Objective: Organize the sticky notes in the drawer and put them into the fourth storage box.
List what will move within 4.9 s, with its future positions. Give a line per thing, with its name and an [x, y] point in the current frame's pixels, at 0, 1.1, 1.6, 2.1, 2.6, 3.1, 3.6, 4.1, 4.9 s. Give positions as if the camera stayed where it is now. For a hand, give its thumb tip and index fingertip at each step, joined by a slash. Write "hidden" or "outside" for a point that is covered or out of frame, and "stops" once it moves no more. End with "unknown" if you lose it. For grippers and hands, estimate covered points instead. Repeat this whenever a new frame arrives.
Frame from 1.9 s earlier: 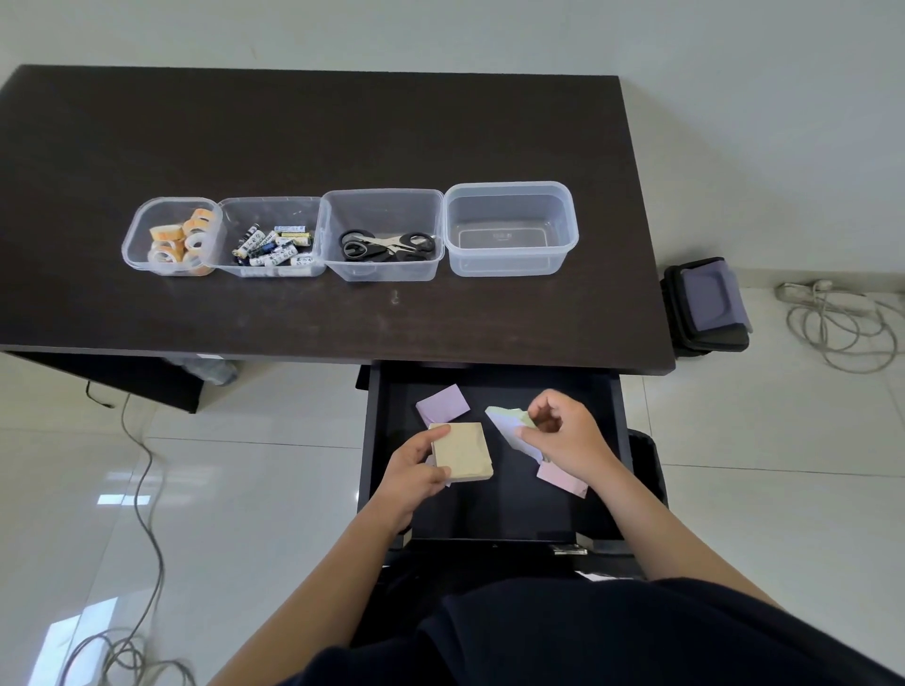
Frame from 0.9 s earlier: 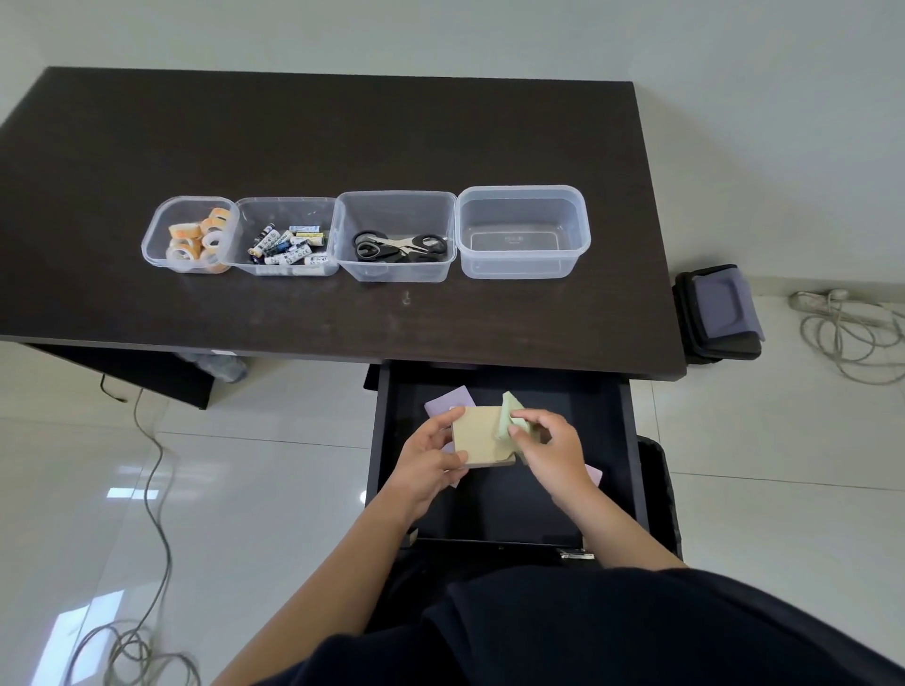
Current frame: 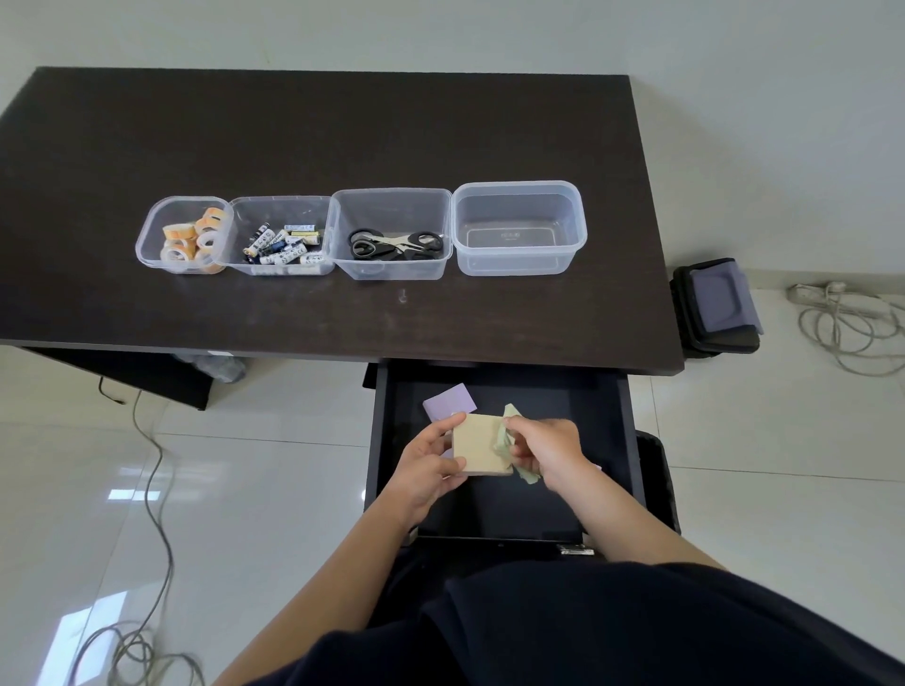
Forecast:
green sticky note pad: [513, 443] [489, 428] [494, 424] [492, 422] [438, 442] [399, 467] [416, 453] [470, 463] [480, 456]
purple sticky note pad: [450, 403] [450, 403] [450, 403] [450, 403] [450, 403] [447, 401] [467, 409] [467, 421] [475, 418]
left hand: [464, 467]/[472, 421] [469, 452]/[465, 405] [480, 440]/[471, 400] [481, 430]/[483, 405] [421, 464]/[430, 427] [384, 492]/[389, 452] [404, 485]/[406, 439] [460, 467]/[452, 414] [467, 452]/[451, 395]
right hand: [504, 422]/[515, 435] [479, 425]/[510, 393] [490, 415]/[519, 391] [499, 418]/[513, 384] [489, 419]/[492, 398] [437, 419]/[473, 408] [478, 417]/[495, 389] [479, 434]/[481, 413] [492, 428]/[492, 407]

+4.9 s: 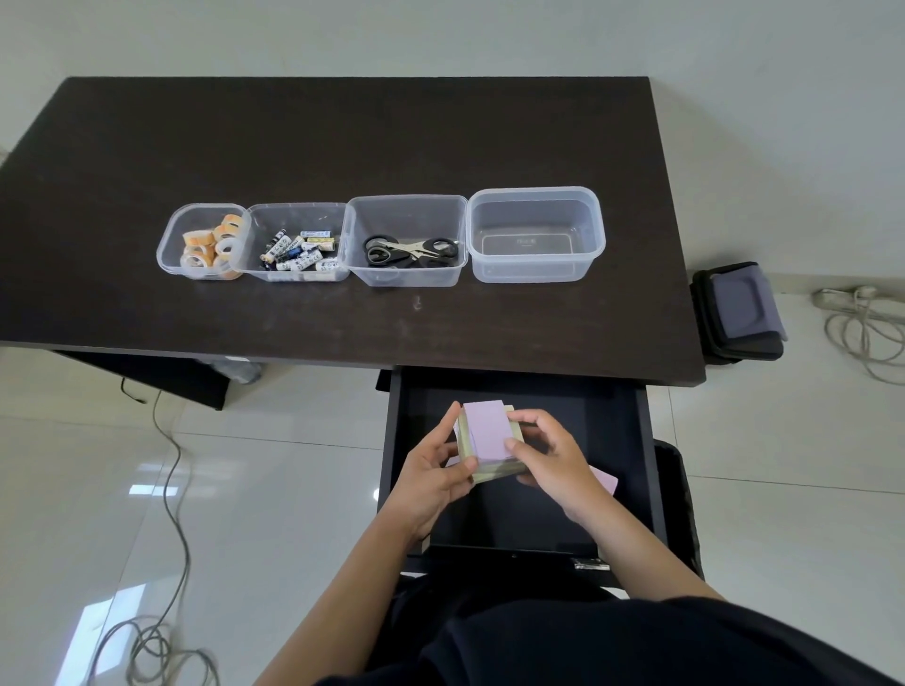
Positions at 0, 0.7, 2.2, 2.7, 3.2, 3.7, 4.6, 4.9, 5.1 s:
green sticky note pad: [493, 467] [434, 472] [483, 476] hidden hidden hidden [501, 425] [498, 442] [493, 452]
purple sticky note pad: [489, 430] [407, 466] [452, 440] [453, 419] [450, 420] hidden hidden hidden hidden
purple sticky note pad: hidden [466, 461] [478, 432] [482, 420] [479, 422] [485, 418] [474, 420] [475, 432] [469, 442]
left hand: [481, 463]/[465, 405] [405, 481]/[406, 453] [467, 458]/[459, 410] [466, 431]/[447, 403] [472, 435]/[443, 397] [475, 435]/[448, 392] [461, 432]/[443, 377] [462, 451]/[450, 399] [455, 460]/[450, 411]
right hand: [506, 438]/[506, 417] [467, 465]/[479, 437] [479, 437]/[494, 410] [480, 434]/[499, 390] [479, 439]/[496, 386] [483, 435]/[509, 381] [484, 432]/[488, 382] [497, 433]/[507, 390] [547, 451]/[563, 426]

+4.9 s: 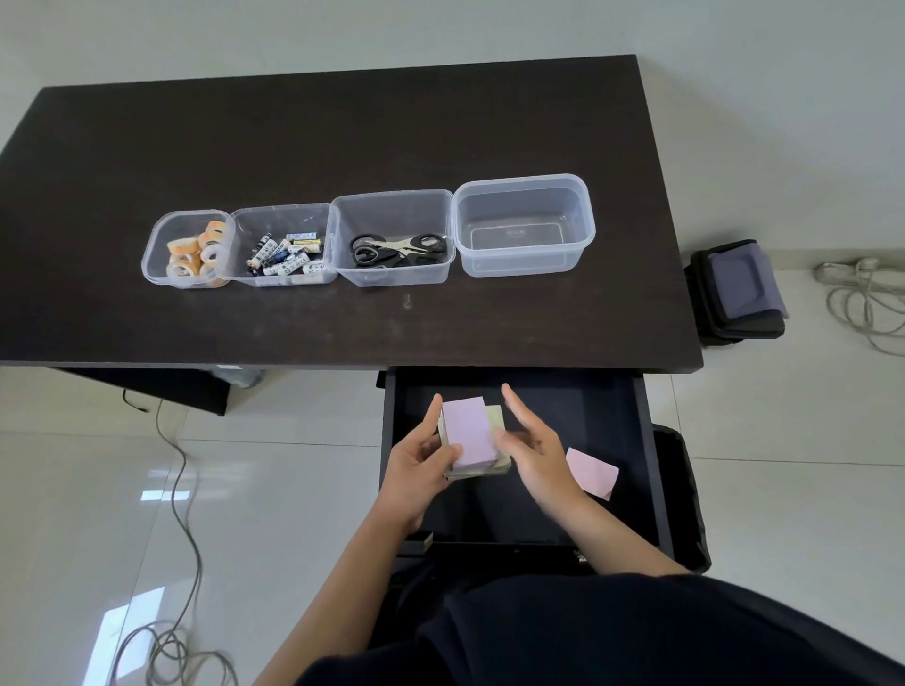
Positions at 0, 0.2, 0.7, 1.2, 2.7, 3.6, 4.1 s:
green sticky note pad: [493, 440] [489, 450] [489, 458] [502, 470] [522, 383] [509, 198] [510, 218]
pink sticky note pad: [593, 472] [593, 472] [572, 460] [523, 411] [492, 378] [482, 189] [485, 208]
left hand: [458, 450]/[443, 399] [451, 459]/[444, 410] [451, 465]/[448, 415] [468, 464]/[464, 413] [478, 408]/[469, 347] [461, 233]/[459, 207] [456, 232]/[456, 205]
right hand: [493, 430]/[500, 386] [545, 444]/[560, 418] [568, 488]/[577, 454] [503, 425]/[533, 389] [486, 390]/[511, 340] [479, 211]/[498, 181] [490, 217]/[521, 205]

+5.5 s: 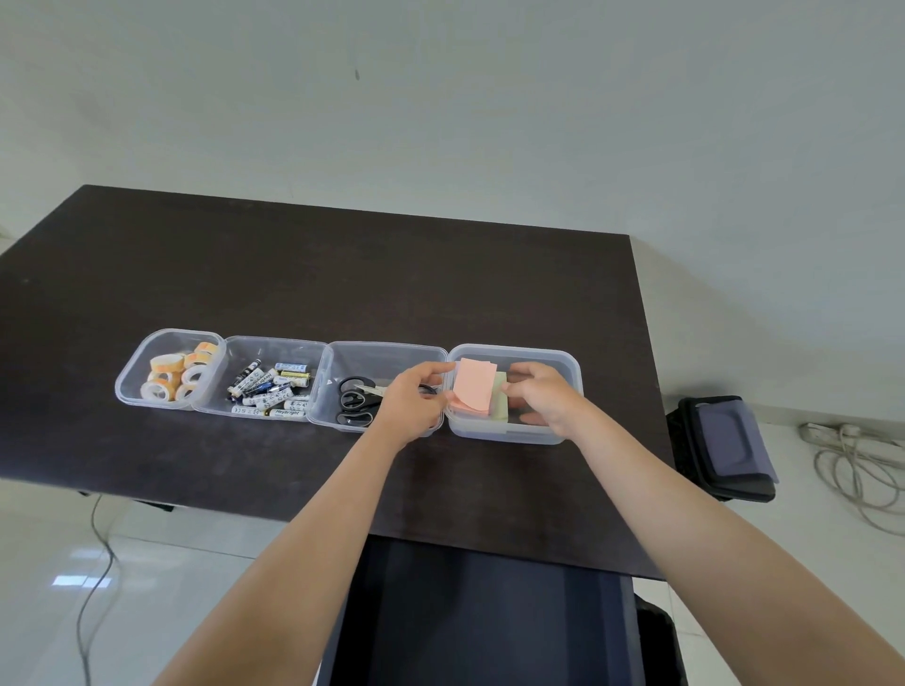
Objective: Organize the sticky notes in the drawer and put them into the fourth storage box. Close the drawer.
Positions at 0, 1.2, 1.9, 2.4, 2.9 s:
left hand: [447, 392]/[452, 365] [445, 395]/[452, 367] [430, 482]/[436, 449] outside outside
right hand: [502, 390]/[506, 368] [473, 392]/[487, 368] [493, 492]/[493, 468] outside outside

